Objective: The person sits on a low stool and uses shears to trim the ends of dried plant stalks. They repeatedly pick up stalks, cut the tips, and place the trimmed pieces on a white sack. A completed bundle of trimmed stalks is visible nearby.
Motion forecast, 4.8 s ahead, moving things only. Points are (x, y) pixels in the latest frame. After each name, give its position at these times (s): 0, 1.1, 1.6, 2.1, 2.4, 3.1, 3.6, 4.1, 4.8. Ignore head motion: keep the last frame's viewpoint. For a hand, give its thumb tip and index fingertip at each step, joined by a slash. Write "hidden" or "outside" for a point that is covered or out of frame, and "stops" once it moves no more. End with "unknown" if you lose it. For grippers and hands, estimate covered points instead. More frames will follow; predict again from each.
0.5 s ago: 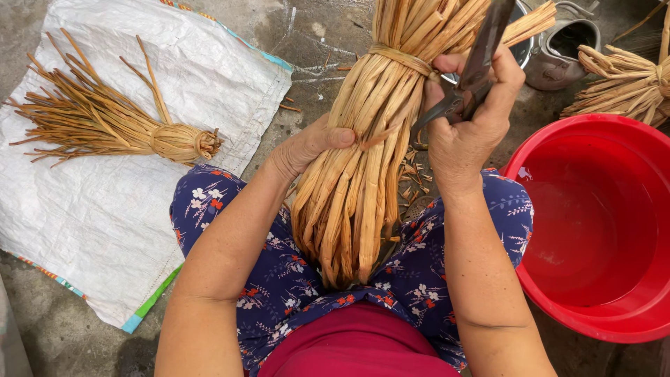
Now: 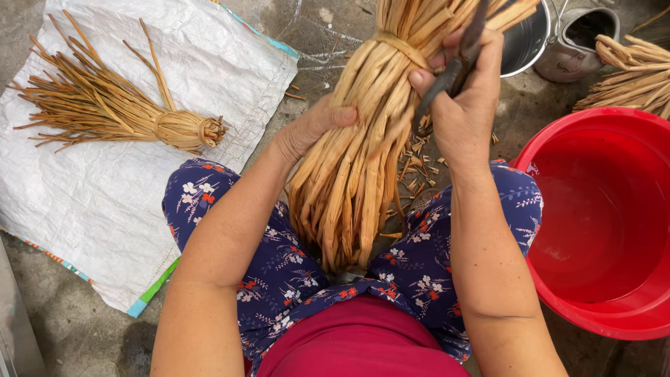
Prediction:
large tied bundle of pale dried stalks: (368, 117) (161, 99) (269, 154) (263, 156) (270, 157) (269, 161) stops
metal shears with dark handles: (459, 65) (374, 70) (451, 59) (464, 59) (488, 60) (486, 79) (490, 81) (492, 81) (479, 85)
left hand: (352, 116)/(378, 93) (245, 80)/(248, 45) (315, 134)/(288, 95) (310, 129)/(303, 87) (303, 122)/(308, 98) (353, 135)/(365, 126) (354, 130)/(356, 128) (352, 124)/(350, 127) (347, 116)/(346, 121)
right hand: (417, 70)/(453, 48) (366, 40)/(367, 38) (456, 89)/(455, 53) (467, 90)/(470, 45) (481, 88)/(487, 46) (485, 109)/(494, 56) (486, 113)/(499, 59) (487, 112)/(499, 58) (480, 119)/(487, 62)

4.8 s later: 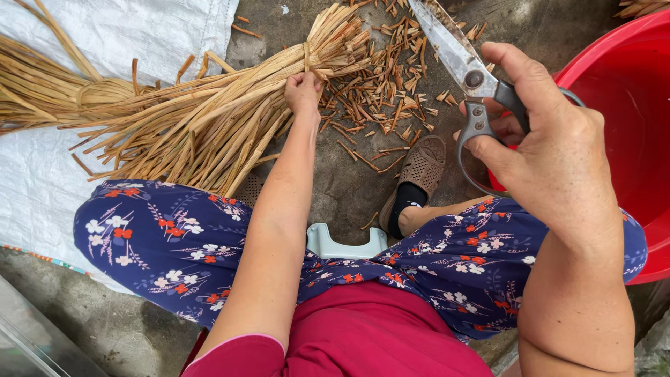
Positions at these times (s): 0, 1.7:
left hand: (311, 65)/(311, 72) (228, 252)/(232, 249)

